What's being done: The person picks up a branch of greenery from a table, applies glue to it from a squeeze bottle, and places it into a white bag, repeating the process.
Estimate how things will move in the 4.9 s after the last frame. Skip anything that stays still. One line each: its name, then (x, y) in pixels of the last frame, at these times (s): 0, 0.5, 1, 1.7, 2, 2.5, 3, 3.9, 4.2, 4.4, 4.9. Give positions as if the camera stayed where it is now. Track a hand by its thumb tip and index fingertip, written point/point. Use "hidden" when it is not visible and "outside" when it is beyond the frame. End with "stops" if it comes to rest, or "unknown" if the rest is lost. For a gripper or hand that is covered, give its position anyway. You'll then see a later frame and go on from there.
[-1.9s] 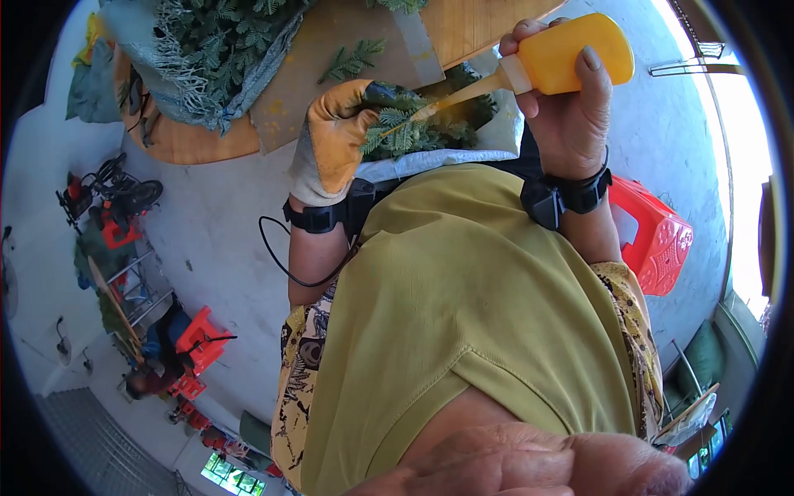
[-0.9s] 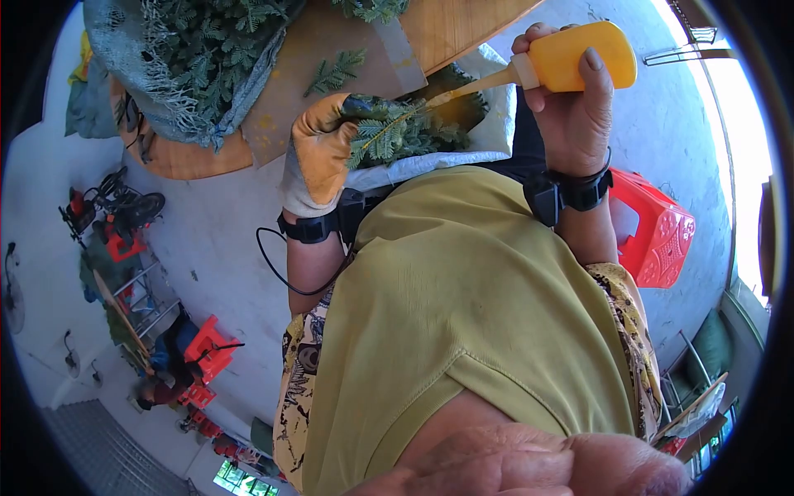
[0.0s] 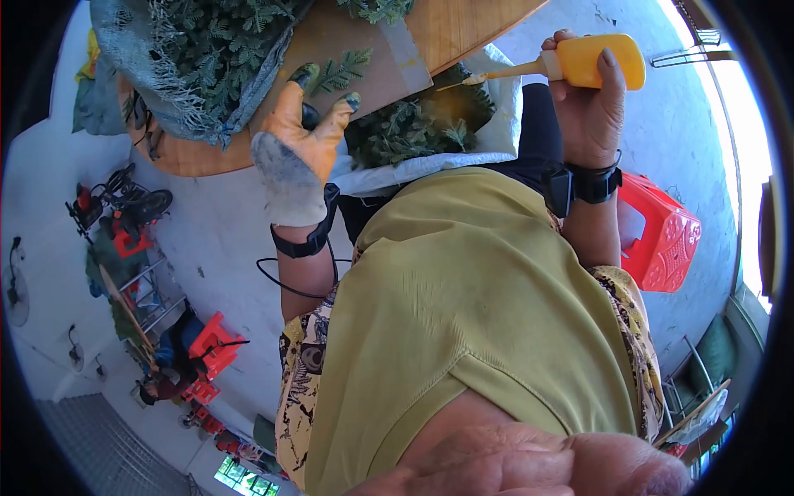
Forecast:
yellow squeeze glue bottle: (593, 62) (597, 57) (583, 44) (529, 42) (538, 45) (525, 45) (549, 46) (586, 58) (598, 61) (600, 62) (597, 57)
green fir sprig: (340, 72) (329, 87) (360, 123) (365, 144) (363, 147) (364, 148) (376, 145) (403, 149) hidden hidden hidden
left hand: (340, 96)/(322, 77) (322, 110)/(318, 81) (341, 114)/(347, 92) (360, 117)/(375, 110) (358, 116)/(375, 111) (367, 119)/(383, 113) (370, 117)/(383, 112) (391, 127)/(398, 117) (378, 95)/(383, 85) (370, 29)/(355, 20) (368, 48)/(354, 42)
right hand: (608, 54)/(571, 38) (619, 50)/(576, 29) (617, 41)/(558, 10) (567, 35)/(509, 4) (572, 37)/(519, 4) (566, 25)/(505, 3) (572, 36)/(519, 20) (606, 53)/(564, 35) (614, 54)/(583, 40) (616, 58)/(582, 39) (614, 50)/(582, 35)

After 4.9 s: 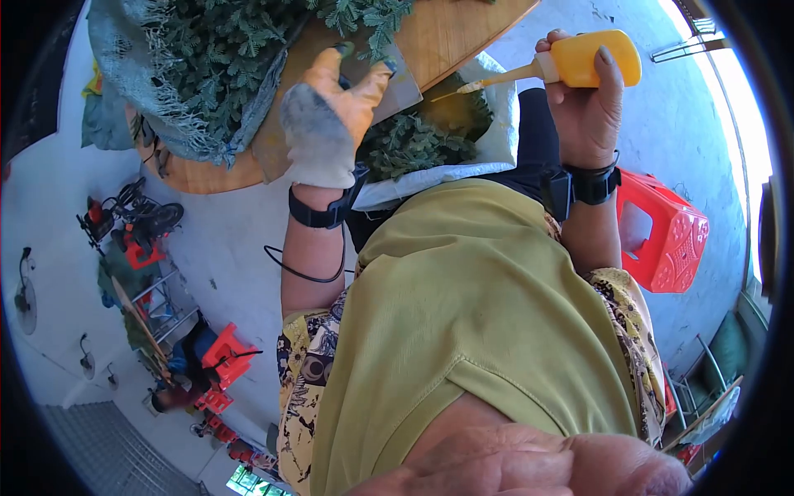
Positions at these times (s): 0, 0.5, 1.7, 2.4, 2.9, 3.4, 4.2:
yellow squeeze glue bottle: (587, 60) (579, 45) (485, 2) (473, 0) (440, 7) (475, 10) (533, 25)
green fir sprig: (382, 27) (349, 80) (332, 93) (332, 103) (339, 104) (343, 100) (354, 99)
left hand: (359, 67)/(345, 62) (330, 120)/(323, 122) (337, 131)/(304, 122) (308, 131)/(298, 127) (317, 130)/(306, 121) (318, 128)/(305, 129) (325, 135)/(313, 126)
right hand: (603, 51)/(570, 38) (600, 35)/(560, 18) outside outside outside outside (540, 11)/(506, 3)

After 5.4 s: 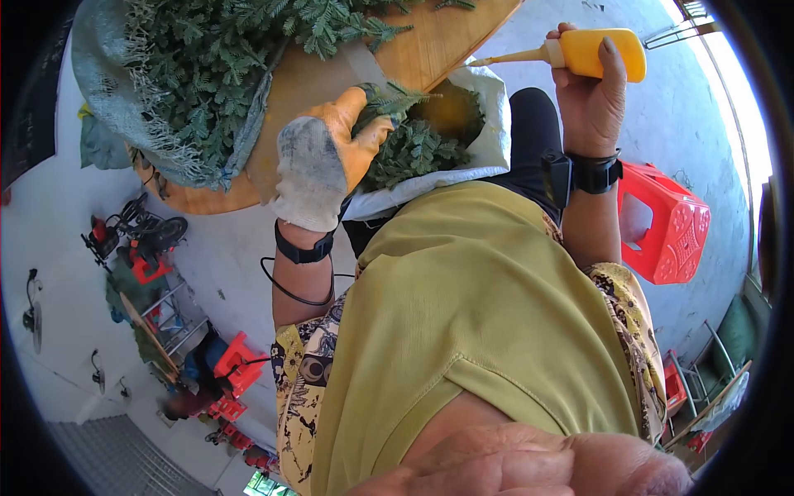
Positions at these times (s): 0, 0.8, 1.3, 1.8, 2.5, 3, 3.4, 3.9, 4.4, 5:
yellow squeeze glue bottle: (594, 53) (592, 53) (595, 57) (571, 49) (509, 63) (494, 65) (506, 64) (514, 61) (526, 55) (514, 50)
green fir sprig: hidden (312, 20) (296, 51) (300, 138) (360, 174) (358, 177) (360, 174) (357, 175) (370, 168) (354, 174)
left hand: (377, 127)/(360, 107) (320, 48)/(281, 35) (264, 82)/(267, 70) (277, 144)/(286, 124) (334, 164)/(339, 154) (334, 164)/(344, 152) (339, 164)/(345, 152) (336, 165)/(344, 154) (333, 160)/(338, 151) (317, 172)/(333, 149)
right hand: (606, 42)/(579, 28) (606, 41)/(577, 29) (610, 46)/(580, 31) (598, 40)/(553, 19) (544, 47)/(472, 32) (536, 42)/(454, 36) (533, 49)/(471, 37) (539, 42)/(479, 35) (547, 39)/(490, 31) (534, 29)/(481, 26)

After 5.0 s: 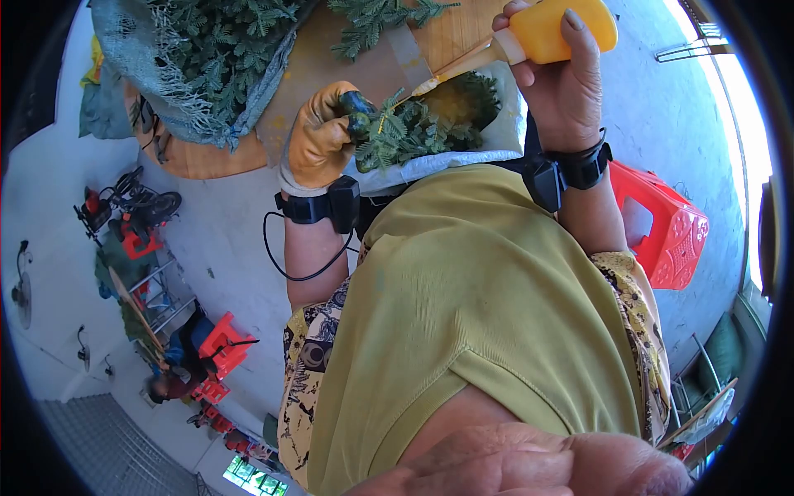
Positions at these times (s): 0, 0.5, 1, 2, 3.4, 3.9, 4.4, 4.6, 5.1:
yellow squeeze glue bottle: (556, 30) (562, 32) (584, 41) (579, 36) (558, 21) (563, 21) (547, 22) (510, 23) (480, 26)
green fir sprig: (360, 27) (360, 27) (360, 27) (298, 64) (371, 96) (372, 94) (357, 119) (352, 123) (349, 127)
left hand: (344, 125)/(359, 107) (347, 128)/(358, 112) (362, 142)/(367, 141) (269, 97)/(287, 85) (339, 115)/(364, 105) (341, 111)/(361, 113) (346, 142)/(353, 142) (329, 142)/(343, 142) (339, 146)/(348, 137)
right hand: (576, 14)/(526, 4) (579, 16)/(541, 5) (603, 35)/(568, 16) (595, 28)/(562, 15) (582, 6)/outside (582, 7)/outside (563, 7)/outside (524, 5)/outside (490, 12)/(457, 8)

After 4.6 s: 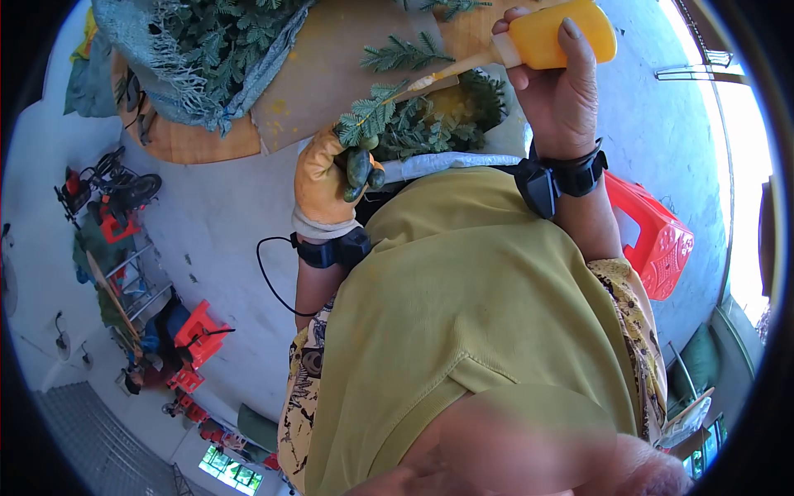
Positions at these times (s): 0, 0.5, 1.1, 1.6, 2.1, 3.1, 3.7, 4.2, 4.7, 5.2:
yellow squeeze glue bottle: (555, 36) (523, 32) (537, 30) (551, 33) (582, 51) (611, 61) (591, 53) (567, 47) (556, 49) (547, 47)
green fir sprig: (370, 115) (366, 118) (368, 115) (368, 116) (406, 128) hidden hidden hidden hidden hidden
green fir sprig: (404, 56) (404, 56) (404, 56) (404, 56) (404, 56) (378, 65) (386, 110) (390, 124) (387, 154) (386, 165)
left hand: (338, 133)/(354, 134) (348, 138)/(358, 129) (335, 143)/(358, 129) (335, 132)/(356, 131) (379, 154)/(384, 162) (351, 95)/(365, 84) (354, 123)/(372, 121) (367, 139)/(382, 119) (351, 159)/(371, 146) (345, 174)/(375, 162)
right hand: (574, 22)/(539, 6) (538, 21)/(499, 9) (549, 19)/(520, 6) (565, 23)/(533, 6) (596, 40)/(566, 24) (634, 61)/(590, 32) (625, 45)/(554, 19) (596, 35)/(528, 17) (582, 36)/(519, 22) (574, 29)/(522, 14)

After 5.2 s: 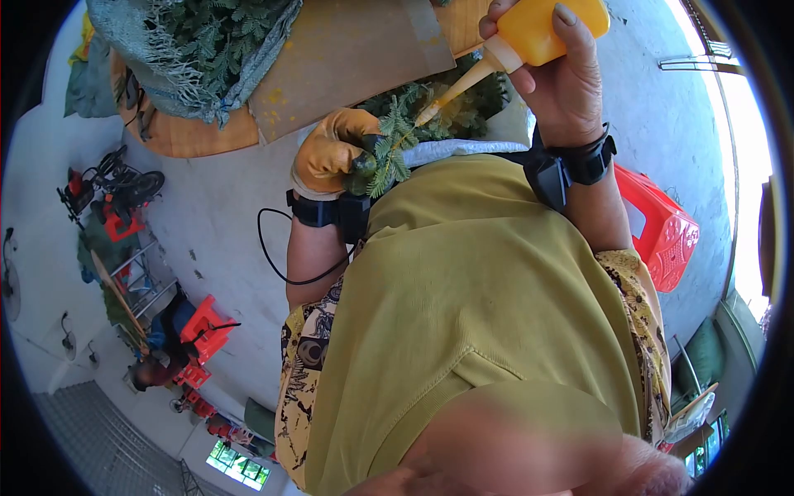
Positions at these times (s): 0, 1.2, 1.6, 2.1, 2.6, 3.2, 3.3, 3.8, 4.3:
yellow squeeze glue bottle: (546, 26) (541, 34) (543, 33) (578, 33) (605, 44) (627, 54) (623, 49) outside outside
green fir sprig: (386, 151) (389, 167) (388, 169) (400, 148) hidden hidden hidden hidden hidden
green fir sprig: hidden hidden hidden hidden hidden (449, 7) (416, 25) (365, 51) (371, 48)
left hand: (343, 161)/(374, 149) (350, 172)/(375, 153) (348, 171)/(376, 156) (368, 150)/(388, 149) outside (391, 30)/(401, 28) (367, 50)/(365, 55) (330, 87)/(322, 82) (322, 87)/(329, 74)
right hand: (573, 7)/outside (564, 16)/(519, 2) (558, 12)/(523, 1) (592, 25)/(551, 13) (619, 37)/(584, 23) (643, 51)/(607, 28) (641, 47)/(602, 22) outside outside

